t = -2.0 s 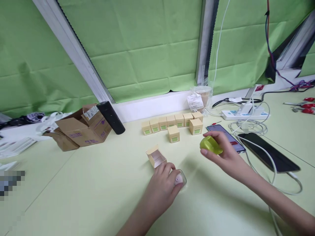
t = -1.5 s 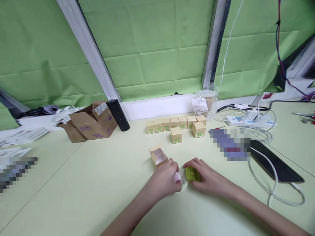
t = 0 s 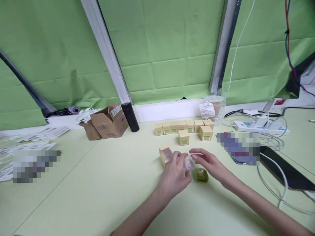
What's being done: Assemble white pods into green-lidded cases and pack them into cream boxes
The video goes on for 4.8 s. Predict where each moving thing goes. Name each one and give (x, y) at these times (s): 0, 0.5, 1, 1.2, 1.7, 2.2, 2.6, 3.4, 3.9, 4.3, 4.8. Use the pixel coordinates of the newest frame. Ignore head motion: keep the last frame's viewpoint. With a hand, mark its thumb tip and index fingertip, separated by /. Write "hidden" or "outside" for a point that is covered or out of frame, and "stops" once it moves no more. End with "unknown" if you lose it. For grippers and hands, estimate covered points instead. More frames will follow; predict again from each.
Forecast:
green lid with loop: (200, 175) (200, 175) (200, 175) (200, 175) (199, 171) (190, 122) (190, 130) (192, 140) (191, 139) (194, 142) (189, 133)
clear plastic case: (188, 164) (196, 153) (186, 175) (185, 174) (182, 170) stops
white pod: (188, 164) (203, 162) (197, 161) (193, 164) (184, 148) (179, 121) (181, 128) (184, 138) (184, 139) (187, 143) (180, 133)
left hand: (185, 172)/(190, 157) (188, 160)/(202, 150) (185, 183)/(186, 162) (193, 167)/(191, 155) (186, 145)/(188, 143) (180, 120)/(180, 119) (185, 129)/(182, 125) (183, 130)/(190, 133) (195, 141)/(195, 138) (199, 146)/(195, 142) (191, 134)/(185, 130)
right hand: (193, 155)/(189, 152) (202, 152)/(197, 153) (195, 165)/(190, 155) (191, 175)/(186, 154) (206, 182)/(193, 165) (187, 132)/(184, 118) (187, 136)/(184, 122) (183, 145)/(185, 134) (186, 151)/(184, 137) (190, 157)/(186, 138) (190, 142)/(184, 130)

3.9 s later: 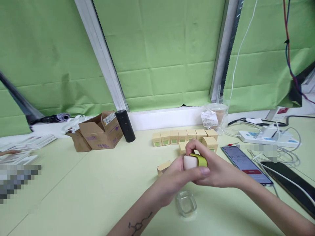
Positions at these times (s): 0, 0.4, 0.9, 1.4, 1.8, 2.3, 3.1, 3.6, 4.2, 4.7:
green lid with loop: (199, 162) (204, 166) (198, 157) (187, 150) (190, 155) (192, 156) (191, 159) (192, 154) (200, 156) (189, 154)
white pod: (190, 163) (195, 168) (186, 155) (186, 158) (192, 165) (195, 168) (192, 171) (194, 163) (201, 162) (188, 162)
left hand: (208, 169)/(205, 162) (214, 176)/(206, 167) (202, 160)/(192, 150) (196, 157)/(187, 147) (205, 171)/(191, 150) (209, 172)/(191, 153) (213, 176)/(187, 158) (215, 176)/(193, 149) (205, 160)/(195, 159) (199, 153)/(191, 149)
right hand: (194, 178)/(190, 159) (200, 189)/(193, 161) (200, 169)/(192, 152) (200, 163)/(190, 149) (202, 167)/(193, 156) (202, 170)/(194, 153) (204, 176)/(192, 158) (198, 174)/(191, 151) (201, 175)/(191, 150) (198, 172)/(188, 152)

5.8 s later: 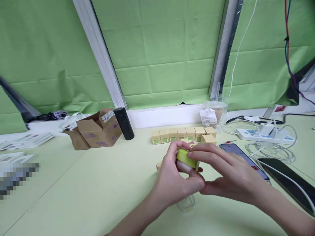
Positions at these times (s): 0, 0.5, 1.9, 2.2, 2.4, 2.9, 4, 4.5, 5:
green lid with loop: (188, 159) (199, 146) (190, 192) (188, 199) (188, 198) (199, 176) (189, 161) (183, 170) hidden
clear plastic case: (186, 203) (186, 203) (186, 203) (186, 213) (187, 212) (195, 191) (184, 169) hidden hidden
white pod: (185, 167) (201, 154) hidden hidden hidden (194, 186) (185, 166) hidden hidden
cream box with green label: (159, 167) (159, 167) (159, 167) (159, 167) (159, 167) (170, 174) (178, 184) (182, 185) (184, 185)
left hand: (197, 177)/(190, 151) (207, 168)/(198, 141) (195, 232)/(177, 189) (195, 220)/(184, 200) (179, 191)/(173, 194) (175, 184)/(164, 155) (185, 195)/(169, 171) (179, 189)/(173, 170) (181, 187)/(178, 172)
right hand: (205, 171)/(189, 161) (202, 164)/(196, 141) (195, 205)/(180, 184) (192, 218)/(179, 195) (191, 218)/(179, 193) (203, 187)/(189, 169) (188, 158)/(182, 158) (180, 176)/(176, 167) (184, 173)/(182, 177)

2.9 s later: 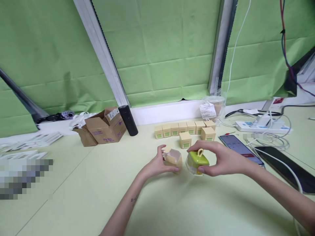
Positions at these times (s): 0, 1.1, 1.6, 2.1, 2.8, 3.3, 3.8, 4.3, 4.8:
green lid with loop: (198, 159) (189, 148) (184, 157) hidden hidden hidden hidden hidden hidden
clear plastic case: (194, 168) (186, 153) hidden hidden hidden hidden hidden hidden hidden
white pod: (194, 167) (186, 152) hidden hidden hidden hidden hidden hidden hidden
cream box with green label: (173, 159) (180, 167) (183, 167) (185, 166) (184, 165) (186, 166) (184, 164) (183, 165) (179, 163)
left hand: (178, 169)/(167, 146) (187, 178)/(172, 159) (181, 173)/(175, 158) (183, 172)/(180, 160) (183, 172)/(180, 155) (183, 173)/(180, 152) (183, 173)/(182, 153) (185, 174)/(181, 161) (176, 167)/(175, 159)
right hand: (201, 168)/(189, 154) (188, 146)/(183, 146) (182, 161)/(178, 155) (185, 158)/(184, 163) (190, 158)/(180, 154) (190, 154)/(179, 159) (191, 151)/(178, 157) (182, 154)/(177, 158) (187, 145)/(184, 143)

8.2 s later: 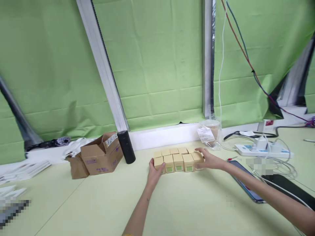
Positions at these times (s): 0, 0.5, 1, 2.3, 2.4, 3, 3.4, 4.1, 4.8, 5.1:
cream box with green label: (159, 165) (160, 167) (159, 169) (158, 196) (157, 197) (155, 189) (156, 186) (156, 188) (155, 180) (156, 181)
cream box with green label: (169, 164) (169, 165) (168, 166) (169, 190) (169, 191) (167, 185) (167, 183) (169, 183) (167, 181) (168, 180)
cream box with green label: (179, 163) (179, 164) (178, 164) (181, 183) (180, 183) (180, 183) (179, 181) (181, 181) (179, 179) (180, 177)
cream box with green label: (157, 155) (158, 156) (157, 156) hidden hidden (155, 171) (155, 171) stops
cream box with green label: (166, 153) (166, 153) (165, 153) hidden hidden (166, 168) (165, 167) stops
cream box with green label: (174, 151) (174, 151) (173, 152) (177, 167) (177, 167) (177, 166) (176, 165) stops
cream box with green label: (183, 151) (183, 151) (181, 151) hidden hidden (187, 165) (186, 163) stops
cream box with green label: (191, 149) (190, 149) (189, 149) hidden hidden (198, 163) (197, 162) stops
cream box with green label: (188, 163) (188, 162) (187, 162) (194, 185) (193, 185) (193, 181) (192, 179) (193, 178) (191, 177) (192, 176)
cream box with green label: (198, 160) (198, 162) (196, 161) (208, 188) (208, 187) (205, 179) (203, 176) (205, 176) (202, 173) (203, 174)
left hand: (163, 163)/(153, 158) (156, 161)/(156, 158) (157, 154)/(158, 152) (181, 192)/(177, 169) (180, 191)/(177, 170) (156, 192)/(148, 161) (160, 188)/(156, 167) unknown
right hand: (197, 163)/(196, 151) (190, 156)/(188, 147) (190, 142)/(184, 147) (188, 190)/(179, 166) (188, 190)/(180, 167) (212, 187)/(196, 154) (203, 185)/(195, 159) (208, 163)/(201, 159) (199, 176)/(200, 156) (236, 229)/(221, 214)

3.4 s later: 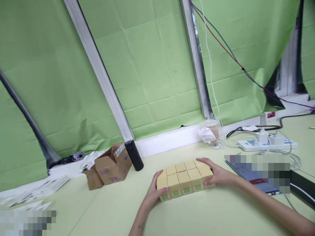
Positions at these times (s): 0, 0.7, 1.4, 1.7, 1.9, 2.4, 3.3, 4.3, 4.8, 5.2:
cream box with green label: (163, 189) (164, 191) (163, 184) (164, 185) (164, 184) (162, 208) (183, 206) (184, 220) (183, 208) (176, 192)
assembled green-lidded case with pod: hidden hidden hidden hidden hidden hidden (180, 201) (191, 213) (215, 202) (213, 235)
right hand: (208, 184)/(198, 160) (210, 162)/(204, 160) (202, 176)/(203, 157) (225, 213)/(214, 203) unknown

